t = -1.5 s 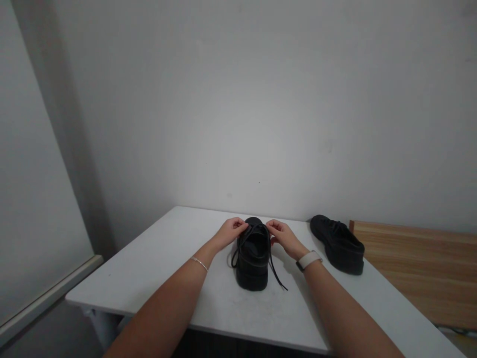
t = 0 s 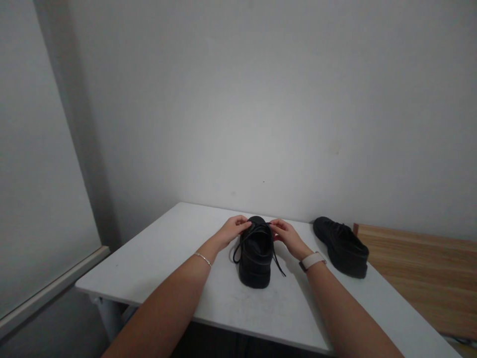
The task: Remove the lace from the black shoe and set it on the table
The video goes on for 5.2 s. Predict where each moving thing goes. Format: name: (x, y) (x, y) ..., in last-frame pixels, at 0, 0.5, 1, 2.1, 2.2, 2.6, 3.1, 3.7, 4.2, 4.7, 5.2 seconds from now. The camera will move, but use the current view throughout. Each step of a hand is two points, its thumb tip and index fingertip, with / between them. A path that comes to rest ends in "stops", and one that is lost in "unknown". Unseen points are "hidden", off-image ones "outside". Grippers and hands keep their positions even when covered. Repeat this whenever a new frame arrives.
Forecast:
black shoelace: (261, 227) (261, 224) (257, 223) (257, 224) (258, 223) (259, 222) (259, 220) (268, 218) (264, 220) (264, 222) (263, 226)
left hand: (255, 224)/(250, 226) (251, 218)/(249, 219) (248, 216)/(248, 220) (248, 219)/(246, 219) (244, 214)/(242, 214) (241, 210)/(238, 210) (236, 206)/(234, 209) (237, 206)/(244, 215) (254, 225)/(254, 222) stops
right hand: (269, 225)/(270, 226) (272, 221)/(273, 225) (271, 224)/(273, 230) (274, 221)/(274, 226) (275, 219)/(274, 225) (279, 216)/(282, 225) (281, 215)/(280, 223) (300, 208)/(289, 216) (272, 230)/(273, 231) (292, 212)/(281, 234) (268, 226)/(269, 227)

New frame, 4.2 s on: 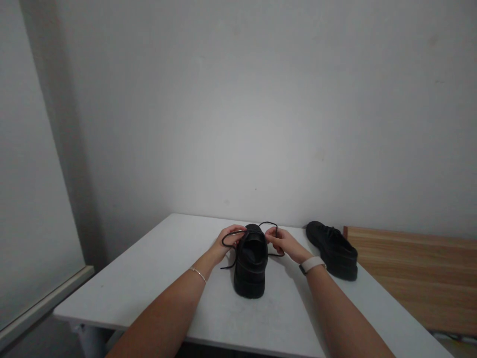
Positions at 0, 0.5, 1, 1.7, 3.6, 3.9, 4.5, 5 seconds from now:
black shoelace: (257, 228) (258, 230) (257, 234) (258, 234) (258, 225) (257, 230) (252, 221) (221, 218)
left hand: (248, 233)/(247, 230) (248, 233)/(247, 232) (246, 232)/(245, 233) (245, 228)/(245, 231) (232, 220)/(229, 226) (244, 234)/(235, 242) (229, 212)/(229, 221) (228, 212)/(227, 212)
right hand: (265, 237)/(267, 239) (284, 219)/(274, 241) (262, 233)/(262, 234) (264, 232)/(262, 232) (284, 219)/(283, 226) (265, 233)/(270, 239) (273, 214)/(272, 217) (225, 227)/(226, 224)

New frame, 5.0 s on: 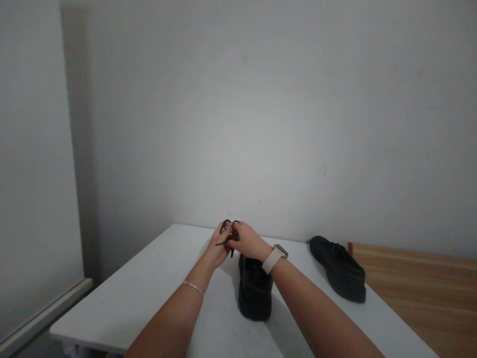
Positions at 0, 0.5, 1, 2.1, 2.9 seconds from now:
black shoelace: (229, 233) (231, 244) (220, 238) (148, 285) (148, 285)
left hand: (234, 226)/(232, 226) (243, 232)/(244, 236) (232, 235)/(223, 244) (253, 256)/(257, 249) (257, 245)/(258, 250)
right hand: (230, 241)/(231, 238) (239, 240)/(232, 238) (258, 271)/(255, 273) (254, 267)/(252, 267) (259, 279)/(276, 250)

